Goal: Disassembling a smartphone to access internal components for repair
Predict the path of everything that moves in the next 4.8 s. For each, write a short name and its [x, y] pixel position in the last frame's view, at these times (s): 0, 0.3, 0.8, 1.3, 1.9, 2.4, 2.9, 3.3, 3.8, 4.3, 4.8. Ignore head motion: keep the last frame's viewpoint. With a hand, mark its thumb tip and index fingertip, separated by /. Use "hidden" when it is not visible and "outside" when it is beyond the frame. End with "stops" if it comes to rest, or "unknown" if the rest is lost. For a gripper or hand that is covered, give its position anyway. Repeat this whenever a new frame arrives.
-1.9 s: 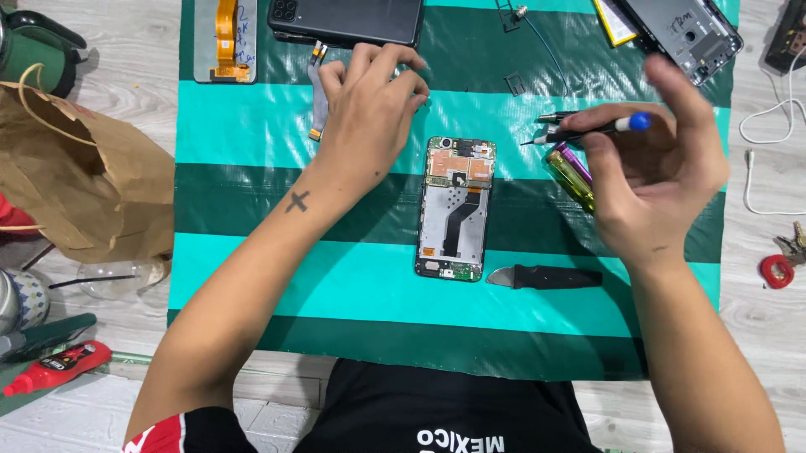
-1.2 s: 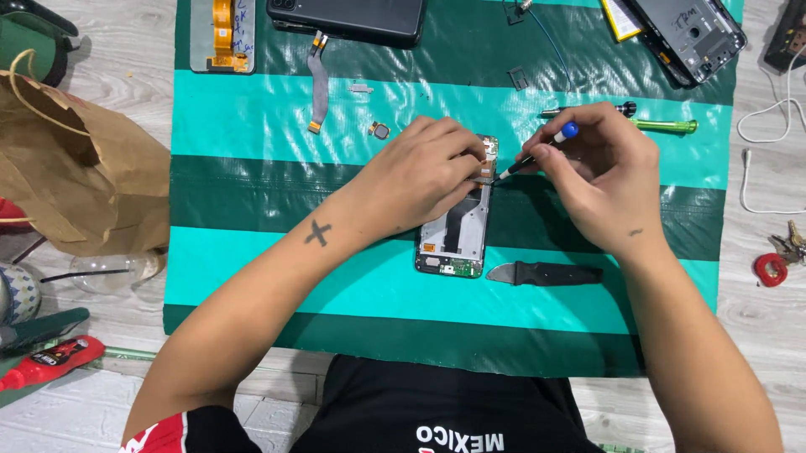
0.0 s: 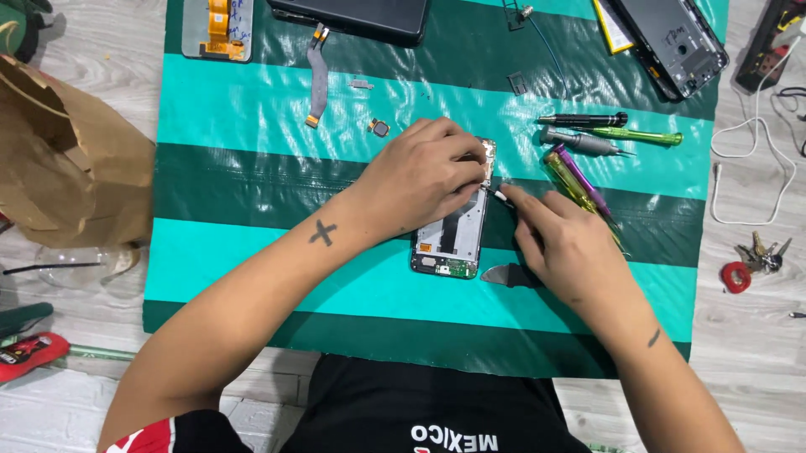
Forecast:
left hand: [475, 183]/[471, 182] [474, 183]/[469, 181] [480, 184]/[473, 179] [475, 186]/[469, 176] [479, 183]/[474, 181] [484, 181]/[476, 179] [488, 174]/[482, 171] [487, 178]/[485, 173] [452, 182]/[471, 149] [462, 199]/[464, 156] [460, 198]/[463, 155]
right hand: [525, 222]/[506, 193] [527, 222]/[511, 191] [529, 224]/[515, 191] [528, 222]/[508, 195] [531, 218]/[512, 191] [541, 215]/[520, 192] [544, 211]/[517, 188] [546, 209]/[517, 188] [530, 214]/[507, 196] [531, 217]/[512, 193] [525, 218]/[508, 192]

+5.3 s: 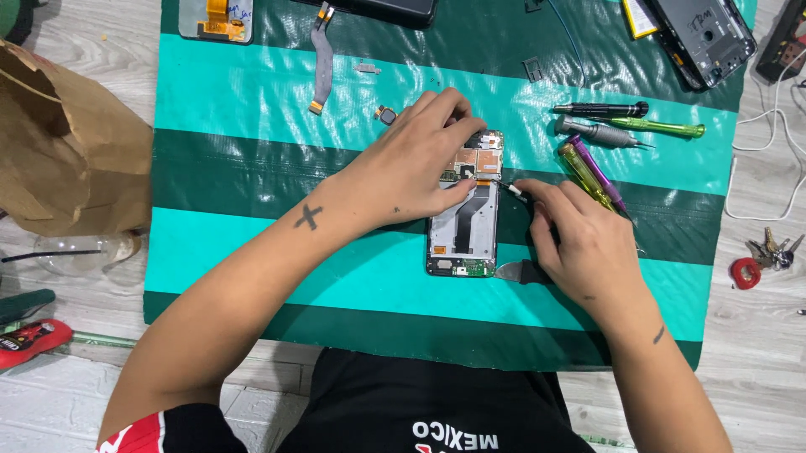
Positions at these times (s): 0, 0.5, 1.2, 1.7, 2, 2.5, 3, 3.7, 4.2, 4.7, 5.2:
opened smartphone chassis: [465, 203] [464, 203] [467, 207] [457, 213] [439, 233] [424, 241] [453, 240] [451, 243] [448, 248] stops
black screwdriver with blue cap: [534, 203] [533, 204] [644, 180] [630, 175] stops
black-handled pry blade: [545, 274] [545, 274] [545, 274] [549, 270] [552, 270] [510, 268] [509, 263] [506, 266] [506, 267] [531, 252] [513, 278]
black flex cable with orange connector: [467, 215] [467, 215] [467, 215] [467, 215] [467, 215] [467, 215] [467, 215] [467, 215] [467, 215] [467, 215] [451, 265]
left hand: [469, 182]/[473, 132] [471, 188]/[476, 131] [499, 184]/[495, 176] [481, 208]/[485, 146] [463, 225]/[463, 172] [441, 238]/[443, 169] [485, 195]/[483, 192] [488, 207]/[484, 207] [488, 205]/[487, 216] [482, 199]/[475, 215] [456, 195]/[477, 196]
right hand: [537, 214]/[523, 187] [540, 210]/[517, 186] [638, 174]/[638, 163] [541, 299]/[544, 252] [546, 282]/[548, 255] [502, 265]/[493, 288] [501, 253]/[510, 297] [506, 257]/[514, 305] [504, 261]/[508, 300] [515, 242]/[502, 257] [481, 237]/[474, 234]

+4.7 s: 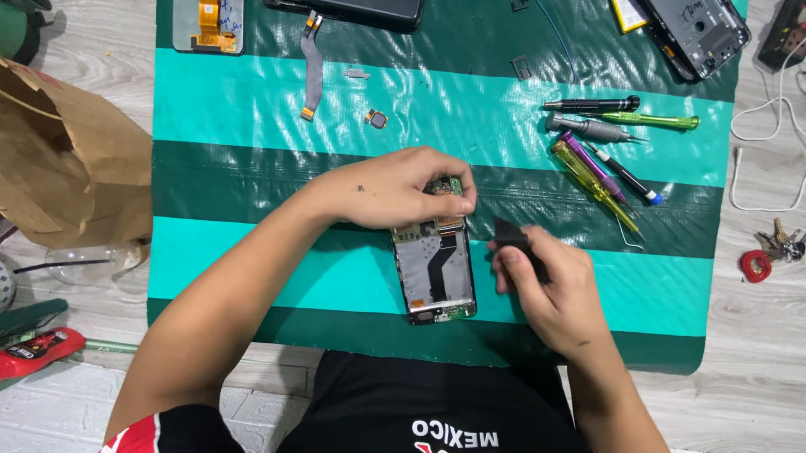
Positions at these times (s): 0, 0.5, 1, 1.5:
opened smartphone chassis: [431, 250] [432, 255] [433, 244] [437, 218]
black-handled pry blade: [524, 253] [503, 280] [516, 331] [527, 323]
black flex cable with orange connector: [440, 264] [437, 269] [444, 282] [451, 266]
left hand: [468, 202]/[463, 218] [442, 199]/[464, 199] [465, 196]/[468, 183] [463, 184]/[475, 155]
right hand: [505, 244]/[493, 259] [471, 240]/[463, 238] [475, 296]/[474, 296] [487, 287]/[488, 288]

